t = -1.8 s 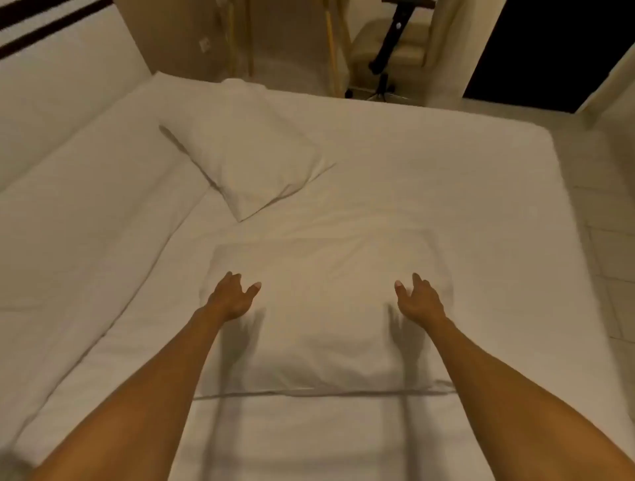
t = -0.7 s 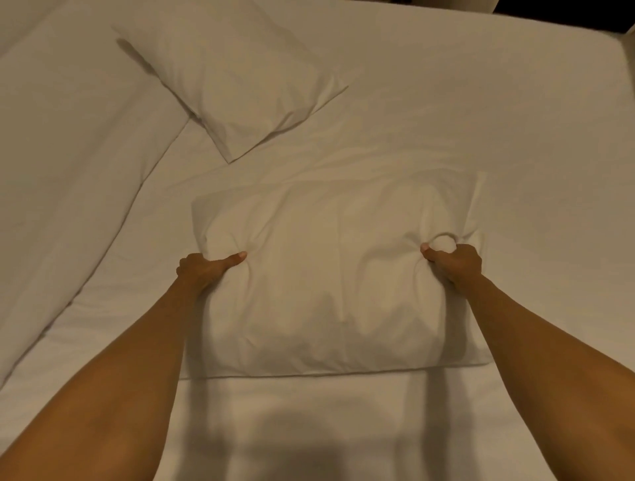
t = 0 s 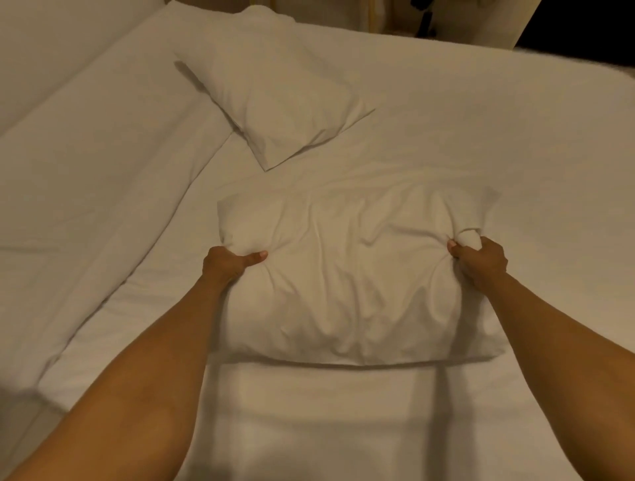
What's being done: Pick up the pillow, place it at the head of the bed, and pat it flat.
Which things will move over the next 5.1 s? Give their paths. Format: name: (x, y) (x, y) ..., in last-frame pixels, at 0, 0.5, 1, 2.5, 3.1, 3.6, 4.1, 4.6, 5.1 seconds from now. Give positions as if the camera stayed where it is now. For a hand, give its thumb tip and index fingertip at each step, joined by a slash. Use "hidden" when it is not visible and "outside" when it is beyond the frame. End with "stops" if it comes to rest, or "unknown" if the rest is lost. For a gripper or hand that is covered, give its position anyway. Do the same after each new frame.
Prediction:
white pillow: (357, 273) (279, 253) outside outside outside outside outside outside outside
left hand: (268, 253)/(230, 255) (77, 267)/(44, 272) outside outside outside outside outside outside outside
right hand: (448, 242)/(464, 246) (438, 158)/(451, 156) outside outside outside outside outside (18, 117)/(39, 107) outside

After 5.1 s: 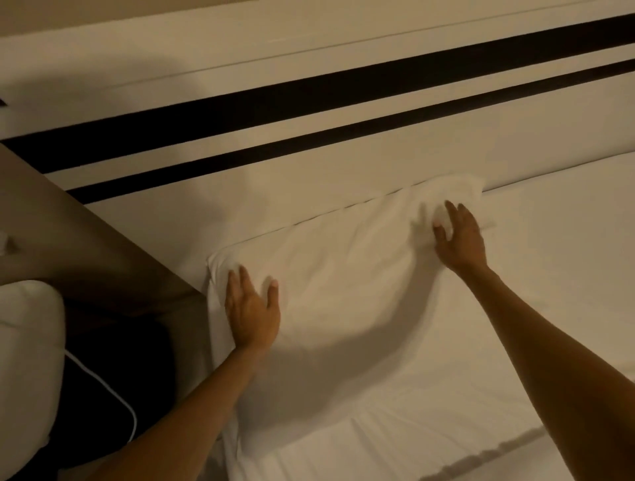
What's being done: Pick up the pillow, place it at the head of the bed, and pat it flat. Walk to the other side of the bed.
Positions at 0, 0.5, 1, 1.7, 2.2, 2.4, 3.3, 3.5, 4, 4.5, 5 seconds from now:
left hand: (272, 279)/(237, 265) (318, 252)/(298, 233) (249, 267)/(221, 259) (314, 318)/(290, 295) (324, 344)/(296, 321) (362, 344)/(340, 315) (314, 344)/(279, 317) (328, 316)/(295, 282) (393, 234)/(346, 166) unknown
right hand: (437, 224)/(450, 204) (362, 236)/(358, 221) (434, 226)/(445, 207) (428, 270)/(428, 250) (439, 288)/(443, 260) (397, 310)/(395, 283) (504, 279)/(522, 257) (531, 278)/(547, 258) outside unknown

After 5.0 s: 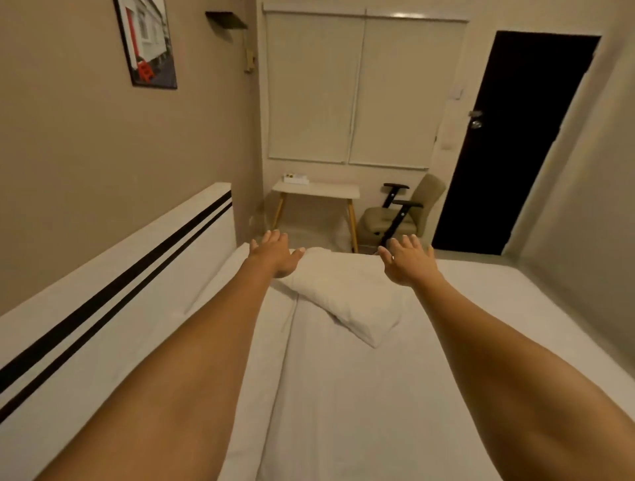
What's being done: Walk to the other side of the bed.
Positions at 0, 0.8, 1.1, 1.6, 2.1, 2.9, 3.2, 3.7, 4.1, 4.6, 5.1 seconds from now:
left hand: (302, 248)/(282, 231) outside outside outside outside outside outside outside outside outside outside
right hand: (382, 249)/(393, 240) outside outside outside unknown

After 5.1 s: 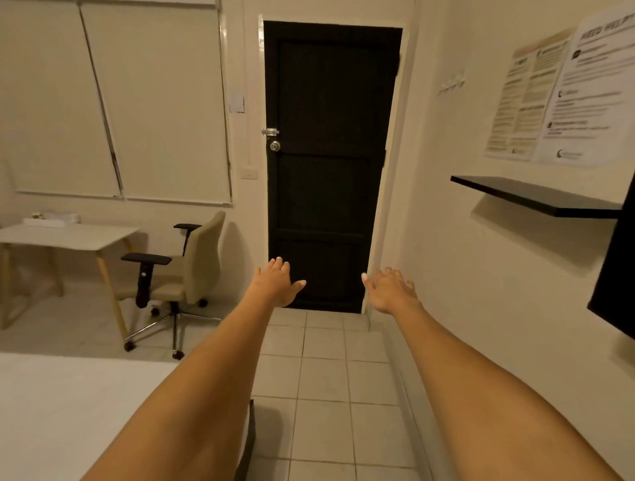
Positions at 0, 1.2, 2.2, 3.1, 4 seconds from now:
left hand: (303, 280)/(287, 259) (285, 206)/(275, 199) (174, 198)/(156, 194) (53, 215)/(26, 216) outside
right hand: (365, 276)/(377, 269) (320, 206)/(326, 205) (199, 186)/(199, 186) (81, 197)/(76, 198) outside

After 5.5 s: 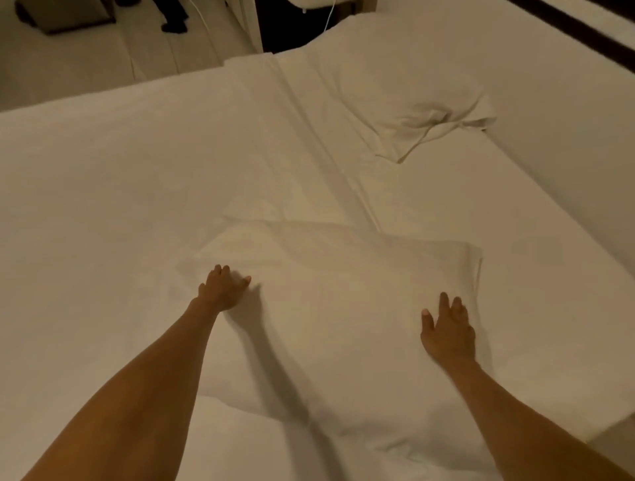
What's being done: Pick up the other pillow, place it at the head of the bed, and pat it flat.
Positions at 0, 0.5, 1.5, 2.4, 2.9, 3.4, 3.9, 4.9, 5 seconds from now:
white pillow: (342, 332) (327, 330) (381, 302) (600, 261) (602, 245) (554, 255) (535, 260) (522, 239) (522, 239)
left hand: (249, 278)/(226, 269) (234, 274)/(195, 283) (257, 230)/(224, 226) (514, 134)/(448, 125) (536, 124)/(485, 110) (502, 140)/(474, 126) (491, 142)/(467, 132) (499, 147)/(484, 142) (508, 150)/(494, 140)
right hand: (426, 310)/(446, 295) (427, 300)/(464, 309) (549, 299)/(576, 303) outside outside outside outside outside outside

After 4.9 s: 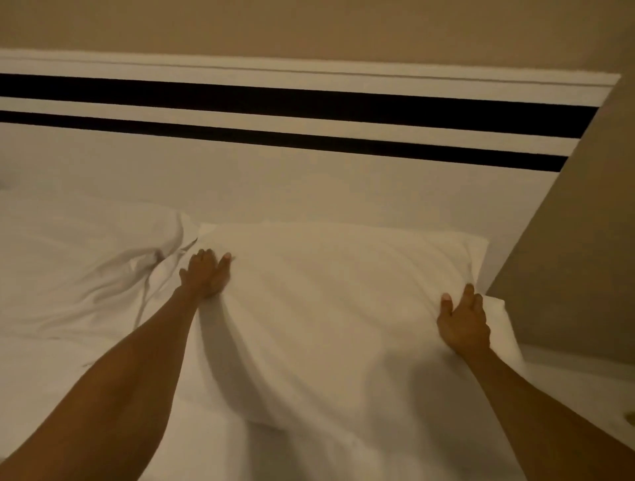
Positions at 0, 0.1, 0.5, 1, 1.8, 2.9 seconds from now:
left hand: (229, 254)/(213, 258) (239, 252)/(220, 250) (322, 251)/(311, 230) (296, 253)/(294, 238) (306, 282)/(302, 262) (289, 331)/(288, 303)
right hand: (446, 295)/(470, 287) (446, 292)/(470, 283) (382, 265)/(394, 244) (377, 272)/(385, 258) (347, 291)/(355, 270) (332, 349)/(337, 318)

